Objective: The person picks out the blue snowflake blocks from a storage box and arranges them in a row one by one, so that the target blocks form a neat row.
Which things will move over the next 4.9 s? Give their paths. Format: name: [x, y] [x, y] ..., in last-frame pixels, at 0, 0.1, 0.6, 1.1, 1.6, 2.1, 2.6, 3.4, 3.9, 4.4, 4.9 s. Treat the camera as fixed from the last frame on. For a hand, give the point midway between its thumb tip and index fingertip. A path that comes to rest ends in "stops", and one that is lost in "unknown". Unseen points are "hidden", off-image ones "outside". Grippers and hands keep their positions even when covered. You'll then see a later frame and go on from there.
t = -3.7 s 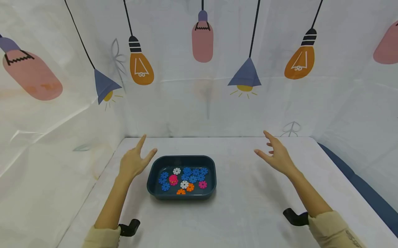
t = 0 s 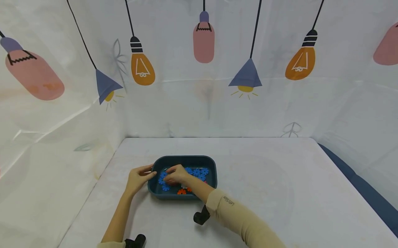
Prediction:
blue snowflake block: [164, 175] [164, 175] [164, 175] [164, 175] [158, 177] [157, 176] [159, 176] [197, 156] [233, 154] [234, 160] [234, 162]
pink snowflake block: hidden hidden hidden [169, 182] [161, 190] stops
right hand: [163, 179] [161, 180] [155, 182] [164, 175] [156, 182] [153, 182] [159, 178] [199, 156] [236, 155] [239, 159] [236, 155]

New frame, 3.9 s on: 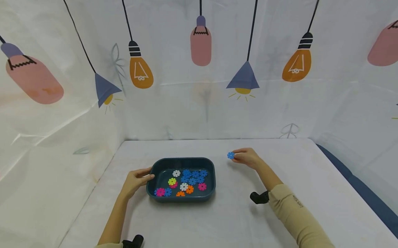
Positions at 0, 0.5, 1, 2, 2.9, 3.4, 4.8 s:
right hand: [234, 156] [237, 161] [234, 157] [187, 165] [165, 185] [161, 191] [158, 192]

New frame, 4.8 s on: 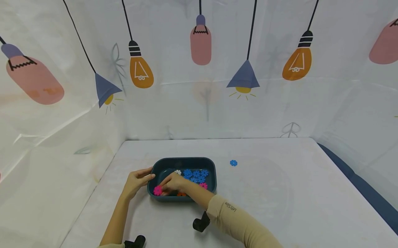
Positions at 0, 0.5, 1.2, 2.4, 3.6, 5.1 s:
blue snowflake block: [187, 173] [187, 173] [187, 173] [187, 173] [170, 173] [172, 169]
blue snowflake block: [186, 179] [186, 179] [186, 179] [186, 179] [172, 181] [168, 181]
right hand: [158, 191] [163, 189] [163, 194] [188, 173] [172, 173] [173, 170]

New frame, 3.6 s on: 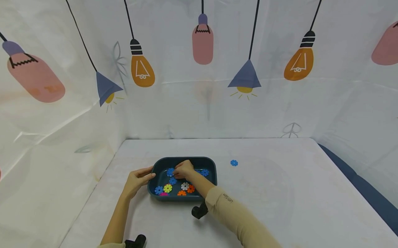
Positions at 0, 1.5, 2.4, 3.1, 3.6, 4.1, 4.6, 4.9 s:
blue snowflake block: [170, 172] [173, 169] [228, 154] [244, 162] stops
right hand: [173, 172] [173, 169] [232, 154] [250, 161] [247, 161] [248, 161] [236, 153] [213, 151]

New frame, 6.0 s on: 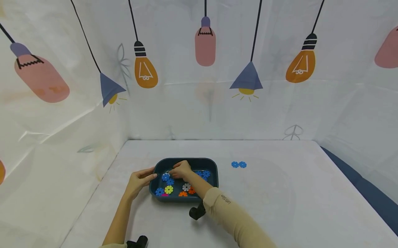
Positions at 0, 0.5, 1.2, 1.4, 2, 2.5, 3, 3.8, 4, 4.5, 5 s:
blue snowflake block: [160, 192] [160, 192] [160, 192] [160, 192] [160, 192] [160, 192] [157, 192] [158, 188] [159, 186] [166, 179] [181, 167]
white snowflake block: [167, 175] [159, 177] [158, 179] [158, 179] [162, 176] [162, 181] [158, 182] stops
right hand: [170, 172] [159, 177] [156, 180] [157, 178] [162, 176] [160, 183] [157, 193] [158, 188] [160, 186] [166, 178] [182, 166]

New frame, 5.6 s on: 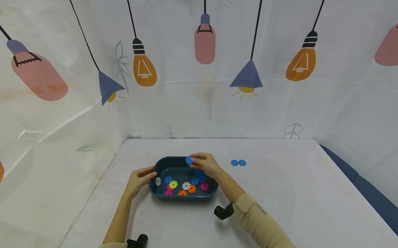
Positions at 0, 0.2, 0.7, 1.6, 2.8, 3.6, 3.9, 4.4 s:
blue snowflake block: [190, 161] [190, 160] [193, 162] [235, 155] [251, 164] stops
right hand: [191, 160] [192, 160] [194, 161] [240, 156] [256, 163] [257, 160] [246, 155] [210, 155]

